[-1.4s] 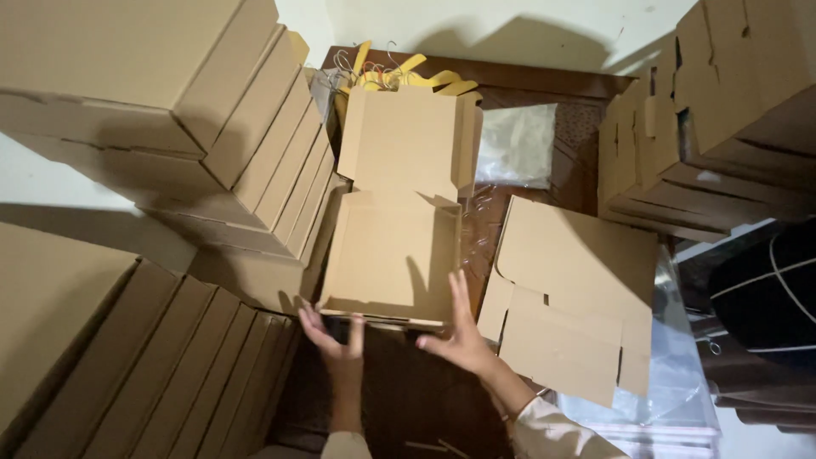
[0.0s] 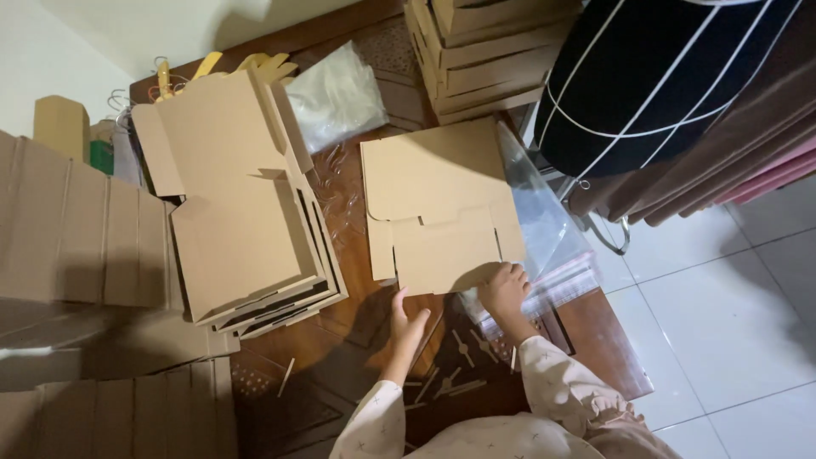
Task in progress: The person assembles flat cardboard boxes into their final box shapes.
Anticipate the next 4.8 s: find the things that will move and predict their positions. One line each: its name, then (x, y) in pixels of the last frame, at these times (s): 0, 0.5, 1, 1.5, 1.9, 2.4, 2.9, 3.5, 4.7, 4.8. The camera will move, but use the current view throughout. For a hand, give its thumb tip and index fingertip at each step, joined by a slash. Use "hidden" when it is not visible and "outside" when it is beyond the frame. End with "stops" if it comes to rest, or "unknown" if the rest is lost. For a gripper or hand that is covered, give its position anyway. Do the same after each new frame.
flat die-cut cardboard box blank: (440, 208) (440, 208) (443, 207) (444, 209) (444, 210) (443, 211) (431, 215) (439, 250) (460, 277) (459, 278)
left hand: (427, 309)/(407, 287) (430, 306)/(421, 296) (422, 298)/(414, 296) (420, 297)/(411, 287) (407, 291)/(383, 279) (400, 283)/(386, 275) (403, 280)/(382, 267) (402, 347)/(373, 328) (445, 347)/(443, 340) (445, 344)/(424, 312)
right hand: (481, 281)/(505, 266) (482, 280)/(502, 267) (498, 265)/(519, 259) (489, 287)/(513, 262) (509, 256)/(537, 235) (505, 256)/(536, 240) (499, 252)/(516, 239) (518, 309)/(516, 306) (493, 343)/(493, 329) (495, 344)/(499, 322)

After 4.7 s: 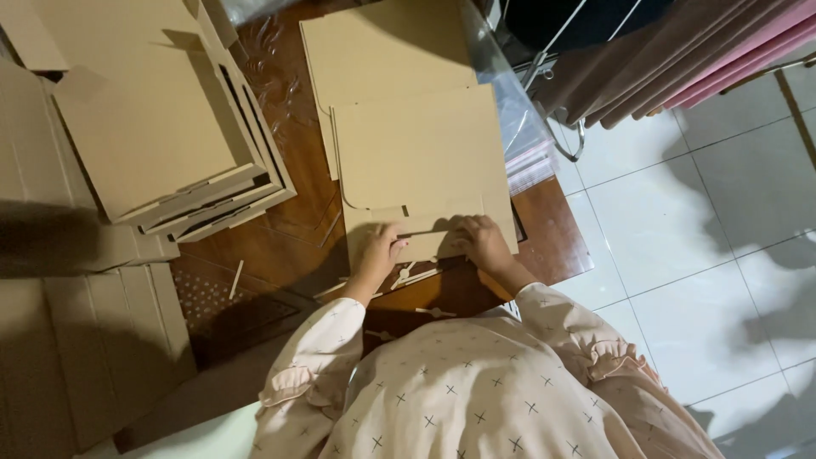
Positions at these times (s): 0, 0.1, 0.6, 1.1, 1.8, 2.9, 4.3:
left hand: (406, 248)/(404, 242) (406, 244)/(383, 212) (403, 249)/(364, 205) (423, 258)/(439, 232) (441, 270)/(436, 231) (351, 277)/(358, 262) (390, 271)/(381, 249)
right hand: (455, 242)/(455, 229) (456, 243)/(461, 221) (453, 249)/(467, 216) (504, 258)/(523, 240) (492, 243)/(484, 217) (402, 243)/(405, 239) (444, 234)/(436, 229)

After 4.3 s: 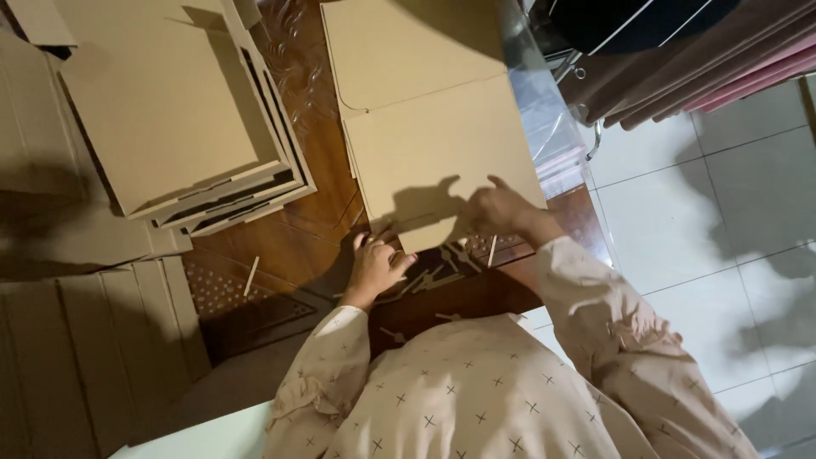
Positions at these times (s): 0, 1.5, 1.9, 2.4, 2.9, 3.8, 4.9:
flat die-cut cardboard box blank: (442, 163) (428, 152) (429, 160) (435, 162) (439, 176) (444, 214) (436, 216)
left hand: (418, 264)/(410, 241) (428, 215)/(365, 188) (426, 219)/(371, 188) (422, 230)/(374, 194) (426, 243)/(400, 206) (428, 248)/(414, 233) (411, 246)/(411, 270)
right hand: (474, 229)/(466, 223) (430, 199)/(433, 179) (428, 224)/(427, 222) (531, 229)/(524, 211) (531, 204)/(535, 182) (475, 224)/(491, 197) (491, 257)/(481, 244)

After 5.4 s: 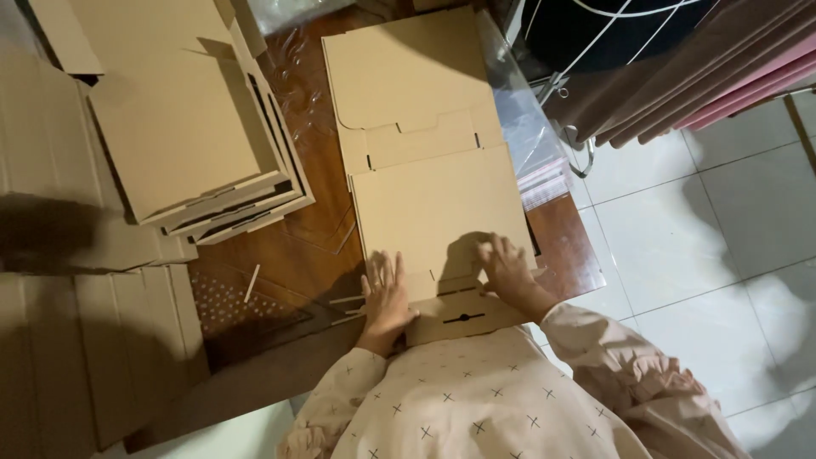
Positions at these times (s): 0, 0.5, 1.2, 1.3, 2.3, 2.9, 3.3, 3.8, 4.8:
flat die-cut cardboard box blank: (440, 232) (450, 245) (431, 222) (437, 217) (430, 210) (425, 211) (434, 198) (426, 189) (413, 191)
left hand: (416, 309)/(395, 249) (430, 318)/(420, 298) (409, 241)/(414, 231) (391, 194)/(381, 159) (384, 151)/(383, 149) (386, 146)/(384, 144) (394, 140)/(381, 145) (387, 132)/(376, 137) (377, 132)/(371, 133)
right hand: (482, 295)/(484, 241) (460, 286)/(437, 270) (426, 160)/(420, 153) (422, 155)/(412, 149) (408, 144)/(405, 149) (423, 137)/(412, 133) (469, 123)/(494, 106) (476, 138)/(468, 105) (432, 136)/(432, 130)

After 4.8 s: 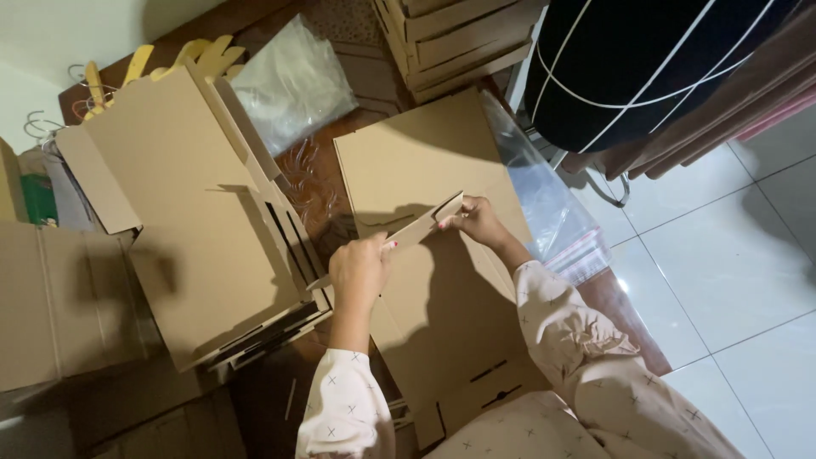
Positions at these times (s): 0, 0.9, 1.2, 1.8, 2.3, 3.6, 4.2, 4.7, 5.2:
flat die-cut cardboard box blank: (433, 288) (415, 294) (424, 281) (417, 278) (420, 268) (428, 264) (429, 264) (421, 269) (421, 266)
left hand: (388, 245)/(383, 246) (342, 264)/(323, 257) (351, 251)/(348, 258) (362, 248)/(331, 227) (356, 242)/(354, 230) (419, 315)/(403, 289) stops
right hand: (444, 222)/(443, 216) (410, 243)/(391, 209) (391, 227)/(383, 223) (388, 223)/(379, 222) (383, 216)/(375, 216) (455, 260)/(448, 234) (492, 247)/(510, 223) (487, 307)/(489, 271) (509, 359)/(507, 307)

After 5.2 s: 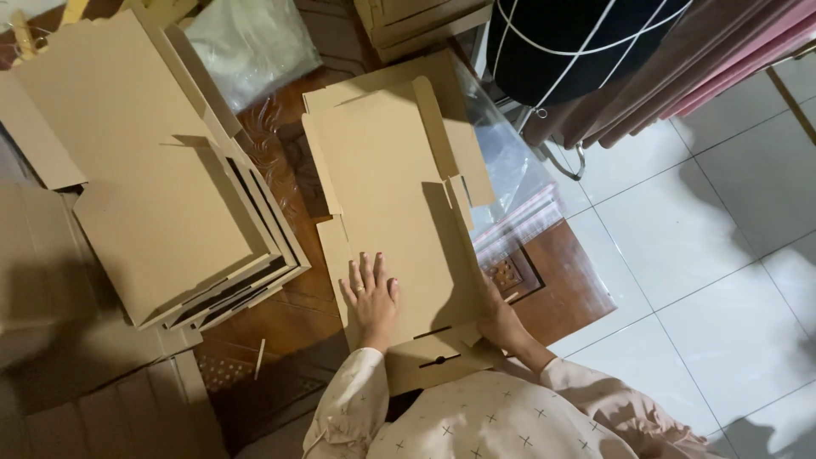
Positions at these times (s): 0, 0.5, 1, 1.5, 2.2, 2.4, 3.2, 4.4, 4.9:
flat die-cut cardboard box blank: (395, 232) (400, 236) (394, 234) (391, 235) (397, 244) (397, 246) (399, 246) (407, 237) (413, 248)
left hand: (395, 280)/(380, 254) (404, 288)/(387, 261) (439, 307)/(439, 278) (439, 312)/(441, 290) (443, 315)/(428, 289) (435, 312)/(424, 289) (432, 314)/(435, 303) (404, 303)/(342, 274) (406, 308)/(403, 237)
right hand: (479, 319)/(477, 269) (473, 327)/(482, 290) (460, 345)/(448, 306) (441, 276)/(441, 244) (428, 268)/(442, 226) (470, 241)/(470, 208) (472, 245)/(461, 220) (452, 172)/(479, 151) (469, 187)/(461, 187)

